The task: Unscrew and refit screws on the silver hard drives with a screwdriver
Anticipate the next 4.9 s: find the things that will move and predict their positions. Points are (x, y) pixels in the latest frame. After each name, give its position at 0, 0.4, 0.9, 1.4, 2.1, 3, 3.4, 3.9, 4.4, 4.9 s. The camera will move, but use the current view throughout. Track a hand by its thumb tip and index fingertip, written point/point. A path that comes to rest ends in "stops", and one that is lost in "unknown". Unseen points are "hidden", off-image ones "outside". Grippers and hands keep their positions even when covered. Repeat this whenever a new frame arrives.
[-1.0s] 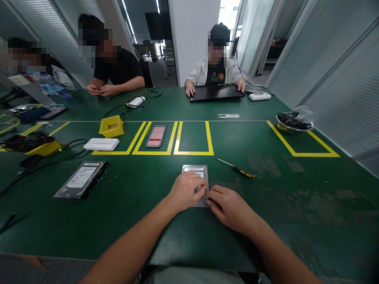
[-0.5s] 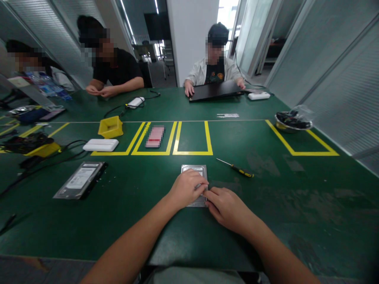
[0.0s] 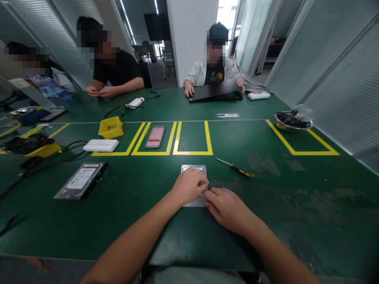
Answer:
left hand: (205, 184)/(207, 185) (205, 183)/(207, 185) (212, 183)/(214, 183) (214, 184)/(216, 185) (211, 186)/(211, 187) (208, 182)/(207, 182) (207, 183)/(205, 185) (207, 183)/(205, 185) (204, 184)/(205, 185) (204, 184)/(206, 185)
right hand: (209, 203)/(205, 200) (210, 201)/(205, 198) (215, 184)/(213, 188) (213, 184)/(214, 189) (212, 185)/(213, 192) (217, 181)/(217, 186) stops

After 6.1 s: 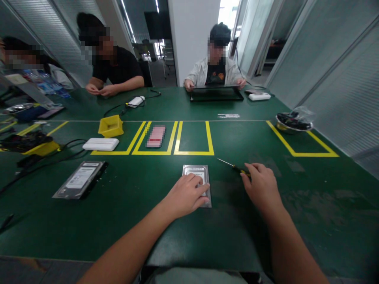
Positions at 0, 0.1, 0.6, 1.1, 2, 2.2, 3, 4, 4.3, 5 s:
black and yellow screwdriver: (236, 168) (236, 168) (236, 167) (240, 158) (240, 168) (234, 171) (227, 174) (204, 165) (203, 165) (206, 163)
left hand: (208, 200)/(210, 187) (208, 200)/(210, 187) (206, 200)/(208, 187) (206, 202)/(208, 188) (206, 200)/(208, 188) (206, 200)/(209, 188) (206, 200)/(208, 188) (203, 202)/(207, 190) (203, 202)/(206, 189) (186, 172)/(187, 173)
right hand: (244, 173)/(244, 165) (247, 172)/(249, 166) (246, 175)/(248, 172) (252, 163)/(252, 163) (252, 163)/(250, 159) (246, 166)/(244, 161) (235, 171)/(233, 165) (207, 169)/(201, 159) (203, 169)/(195, 158) (205, 165)/(201, 161)

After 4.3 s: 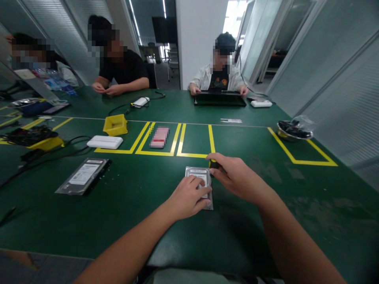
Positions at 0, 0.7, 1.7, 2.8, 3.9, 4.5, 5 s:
black and yellow screwdriver: (213, 166) (216, 165) (222, 170) (225, 178) (226, 179) (227, 180) (229, 181)
left hand: (209, 202)/(213, 190) (194, 173)/(195, 174) (190, 169)/(190, 170) (190, 172)/(189, 175) stops
right hand: (213, 170)/(205, 160) (215, 166)/(211, 162) (226, 172)/(215, 170) (232, 177)/(218, 171) (230, 173)/(222, 169) (234, 179)/(226, 177) (233, 177)/(227, 177)

